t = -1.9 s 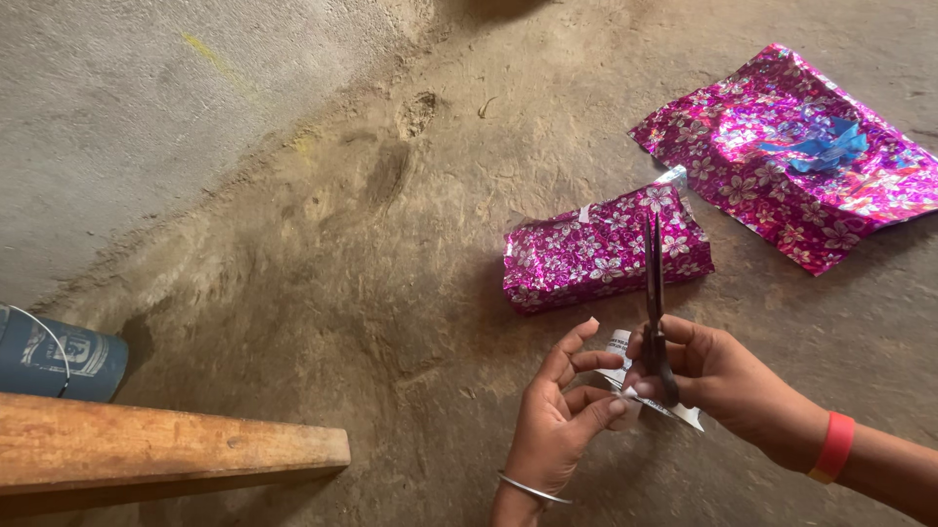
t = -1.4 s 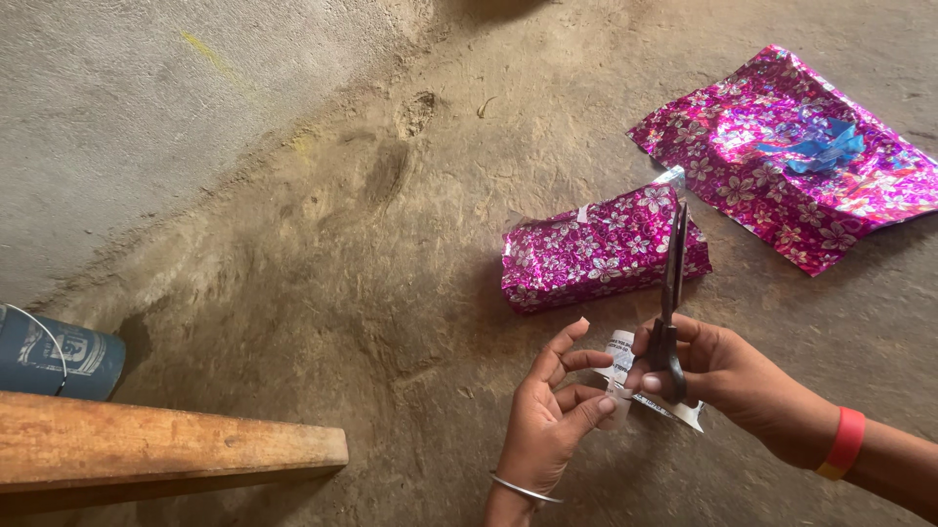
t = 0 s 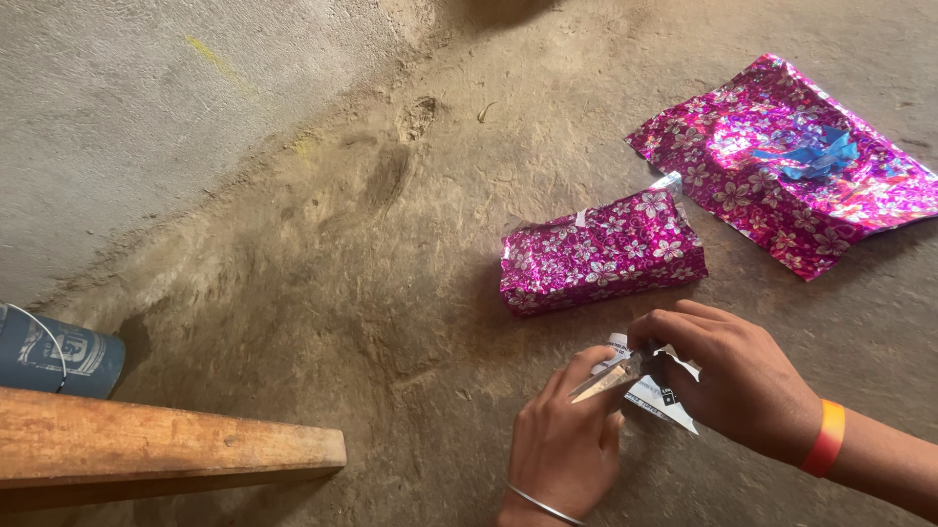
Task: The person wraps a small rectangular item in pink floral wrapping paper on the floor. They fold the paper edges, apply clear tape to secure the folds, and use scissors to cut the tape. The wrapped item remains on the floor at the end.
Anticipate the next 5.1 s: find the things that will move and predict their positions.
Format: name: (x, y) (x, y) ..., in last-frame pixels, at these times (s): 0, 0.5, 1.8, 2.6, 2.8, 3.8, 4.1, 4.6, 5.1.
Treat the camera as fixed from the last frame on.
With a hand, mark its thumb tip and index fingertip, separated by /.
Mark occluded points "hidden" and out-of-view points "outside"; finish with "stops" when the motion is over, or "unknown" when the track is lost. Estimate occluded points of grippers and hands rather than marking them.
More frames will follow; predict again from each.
black-handled scissors: (633, 367) (629, 385) (636, 361) (691, 349) (671, 363) (679, 334) (700, 337) (683, 419) (675, 423)
small white strip of tape: hidden hidden hidden (642, 430) (647, 433) (656, 415) (616, 408) (587, 391) (595, 393)
left hand: (608, 414)/(632, 372) (620, 422)/(628, 391) (624, 425)/(640, 388) (651, 419)/(594, 336) (657, 424)/(605, 338) (642, 429)/(623, 357) (613, 417)/(595, 356) (582, 405)/(558, 342) (590, 405)/(566, 344)
right hand: (649, 364)/(633, 332) (640, 387)/(628, 352) (654, 391)/(626, 342) (664, 416)/(656, 370) (658, 412)/(643, 366) (679, 408)/(660, 352) (702, 395)/(690, 364) (725, 476)/(683, 424) (718, 491)/(692, 445)

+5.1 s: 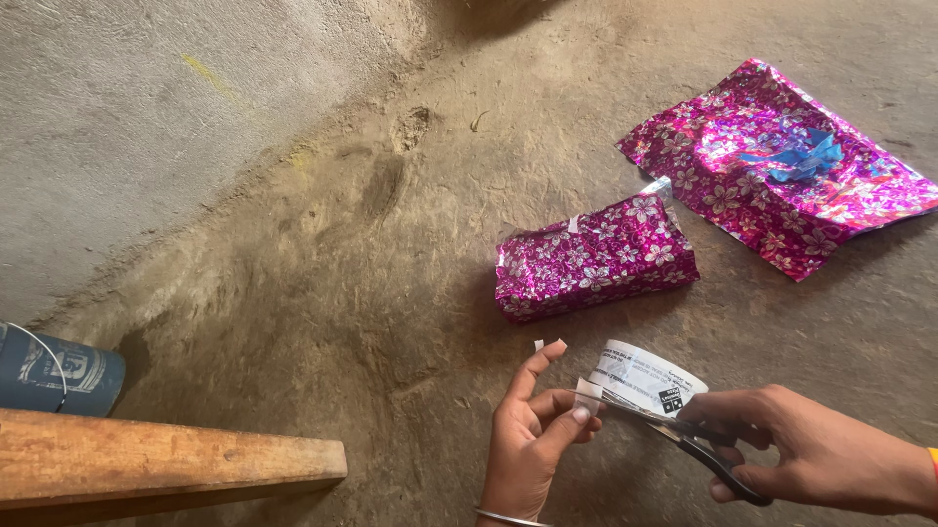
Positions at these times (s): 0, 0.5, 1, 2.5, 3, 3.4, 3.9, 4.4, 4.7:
black-handled scissors: (667, 425) (666, 422) (666, 419) (649, 336) (670, 315) (635, 336) (616, 379) (678, 332) (700, 416)
small white strip of tape: (588, 397) (590, 394) (586, 392) (623, 407) (625, 431) (660, 441) (668, 440) (653, 428) (607, 403)
left hand: (582, 409)/(559, 349) (584, 409)/(558, 345) (579, 405)/(553, 345) (619, 415)/(592, 353) (619, 441)/(610, 365) (651, 457)/(640, 377) (663, 453)/(645, 380) (651, 436)/(614, 368) (607, 415)/(556, 352)
right hand: (709, 490)/(685, 446) (712, 476)/(673, 432) (731, 460)/(687, 438) (640, 383)/(632, 357) (659, 356)/(655, 325) (670, 365)/(648, 314) (645, 385)/(631, 345) (675, 370)/(660, 329) (716, 453)/(689, 408)

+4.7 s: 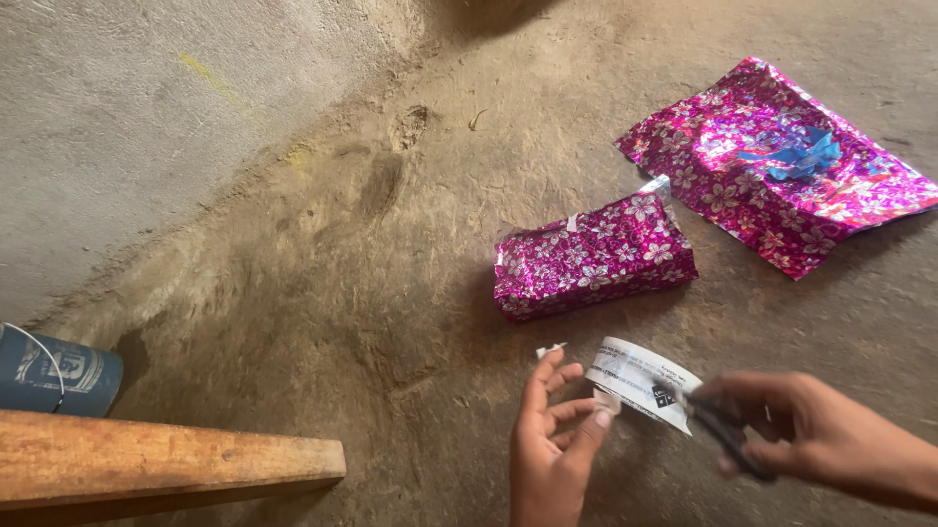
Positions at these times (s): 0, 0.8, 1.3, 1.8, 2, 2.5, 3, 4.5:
black-handled scissors: (701, 414) (667, 419) (658, 414) (660, 413) (658, 417) (651, 420) (649, 420) (667, 337)
small white strip of tape: (607, 401) (589, 394) (594, 392) (593, 383) (593, 384) (585, 387) (582, 387) hidden
left hand: (606, 413)/(556, 350) (589, 403)/(532, 338) (590, 403)/(537, 334) (588, 400)/(535, 329) (588, 402)/(534, 330) (582, 402)/(529, 329) (577, 402)/(522, 328) (635, 448)/(601, 366)
right hand: (716, 451)/(689, 406) (708, 492)/(680, 420) (699, 474)/(674, 415) (718, 456)/(677, 418) (706, 471)/(676, 420) (704, 470)/(672, 425) (703, 463)/(669, 429) (657, 367)/(649, 333)

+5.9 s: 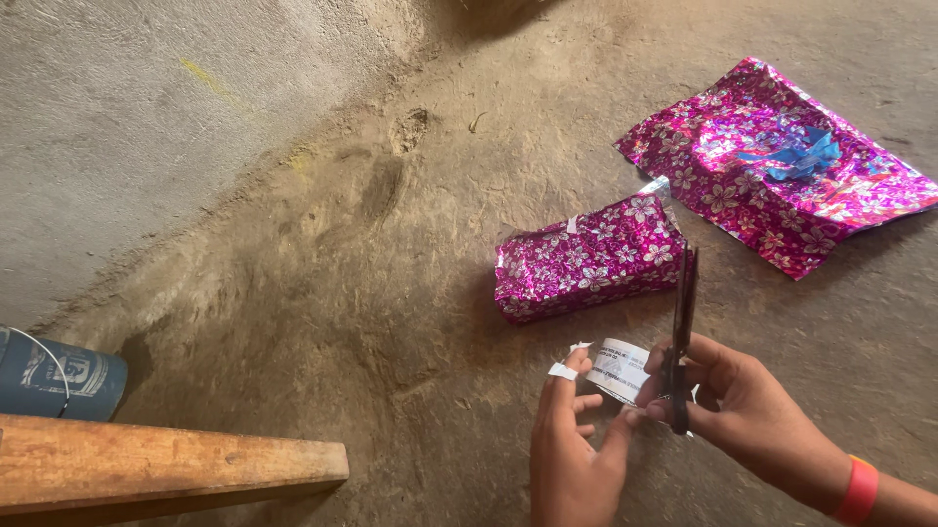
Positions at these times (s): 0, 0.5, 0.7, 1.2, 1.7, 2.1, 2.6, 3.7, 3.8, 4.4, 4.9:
black-handled scissors: (680, 348) (714, 304) (704, 316) (655, 374) (642, 407) (697, 331) (701, 308) (680, 346) (708, 355) (680, 350) (701, 351)
roll of tape with printed label: (636, 378) (636, 378) (636, 378) (636, 378) (636, 378) (636, 378) (636, 378) (636, 378) (636, 378) (636, 378) (668, 373)
small white strip of tape: (563, 372) (582, 382) (590, 386) (616, 389) (616, 387) (579, 377) (538, 375) (562, 374) (552, 378) (518, 373) (527, 377)
left hand: (637, 413)/(578, 343) (652, 429)/(604, 361) (654, 432)/(612, 366) (671, 443)/(635, 362) (664, 441)/(618, 356) (644, 420)/(599, 349) (608, 396)/(558, 341) (642, 403)/(549, 337) (630, 402)/(538, 338) (605, 381)/(505, 332) (613, 383)/(508, 332)
right hand: (653, 401)/(645, 364) (687, 357)/(682, 329) (684, 356)/(677, 322) (669, 366)/(655, 337) (654, 394)/(635, 365) (693, 359)/(683, 324) (718, 338)/(715, 310) (728, 364)/(725, 343) (735, 365)/(725, 346) (701, 345)/(701, 331) (671, 369)/(659, 324)

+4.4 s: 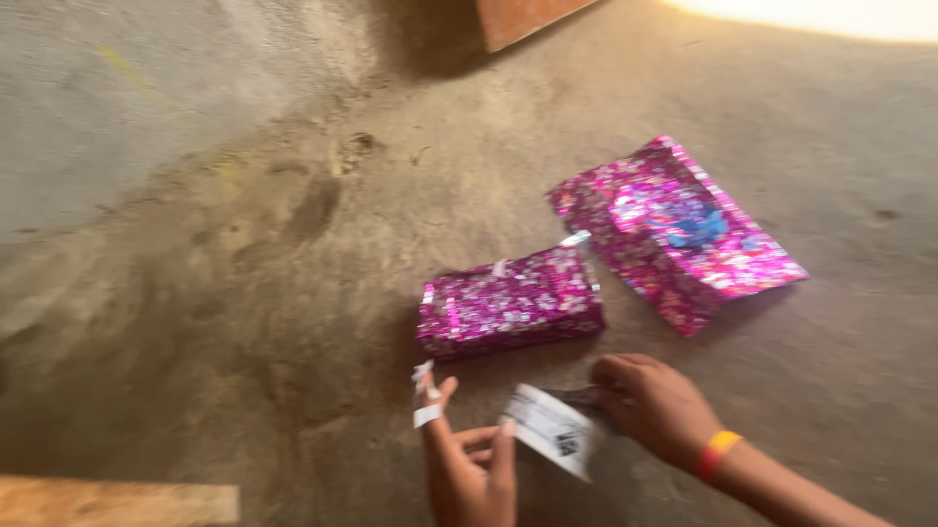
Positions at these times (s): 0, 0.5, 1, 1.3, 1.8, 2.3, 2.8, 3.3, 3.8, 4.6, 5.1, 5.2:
roll of tape with printed label: (551, 430) (565, 421) (689, 331) (690, 351) (684, 353) (684, 353) (684, 353) (682, 338) (688, 326) (710, 329) (740, 244) (751, 234)
small white strip of tape: (428, 416) (436, 420) (452, 409) (475, 388) (492, 390) (476, 390) (492, 393) (568, 347) (583, 276) (638, 300) (651, 227) (662, 219)
left hand: (509, 426)/(419, 373) (516, 429)/(421, 374) (530, 414)/(432, 366) (548, 396)/(463, 350) (560, 417)/(479, 362) (557, 413)/(461, 360) (570, 413)/(477, 362) (611, 417)/(564, 330) (573, 367)/(571, 279) (735, 323)/(642, 298) (764, 228)/(656, 212) (764, 225)/(689, 221)
right hand: (596, 393)/(598, 380) (569, 416)/(563, 372) (682, 361)/(669, 330) (658, 410)/(635, 363) (619, 449)/(581, 392) (620, 449)/(591, 404) (618, 426)/(597, 384) (645, 387)/(617, 344) (671, 369)/(649, 309) (746, 325)/(740, 281) (777, 235)/(771, 203) (791, 225)/(785, 194)

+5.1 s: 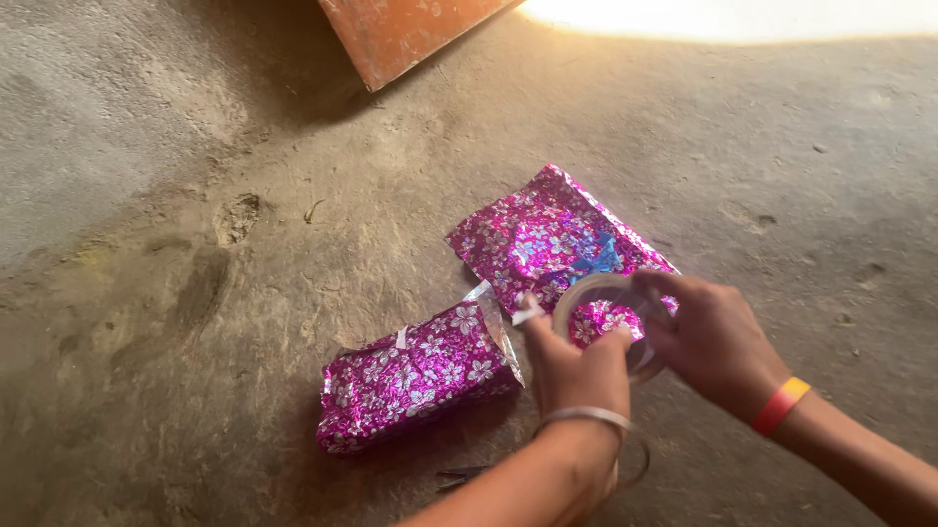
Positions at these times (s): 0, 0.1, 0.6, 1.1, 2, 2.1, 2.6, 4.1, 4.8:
black-handled scissors: (476, 474) (476, 474) (476, 474) (476, 474) (476, 474) (476, 474) (476, 474) (536, 298) (544, 294)
roll of tape with printed label: (610, 328) (620, 309) (619, 315) (598, 306) (573, 288) stops
small white strip of tape: (525, 313) (536, 298) (536, 305) (517, 318) (530, 325) (525, 322) (492, 306) (476, 253) hidden
left hand: (629, 317)/(530, 291) (629, 309)/(563, 292) (590, 301)/(552, 295) (543, 299)/(523, 309) (551, 304)/(546, 333) (547, 300)/(534, 317) (522, 295)/(499, 299) (521, 263)/(499, 257) (546, 351)/(545, 349)
right hand: (643, 310)/(635, 273) (655, 294)/(648, 258) (652, 296)/(635, 271) (629, 283)/(612, 266) (603, 278)/(602, 252) (596, 277)/(599, 246) (535, 402)/(515, 391) (556, 303)/(555, 298) (559, 330)/(553, 282)

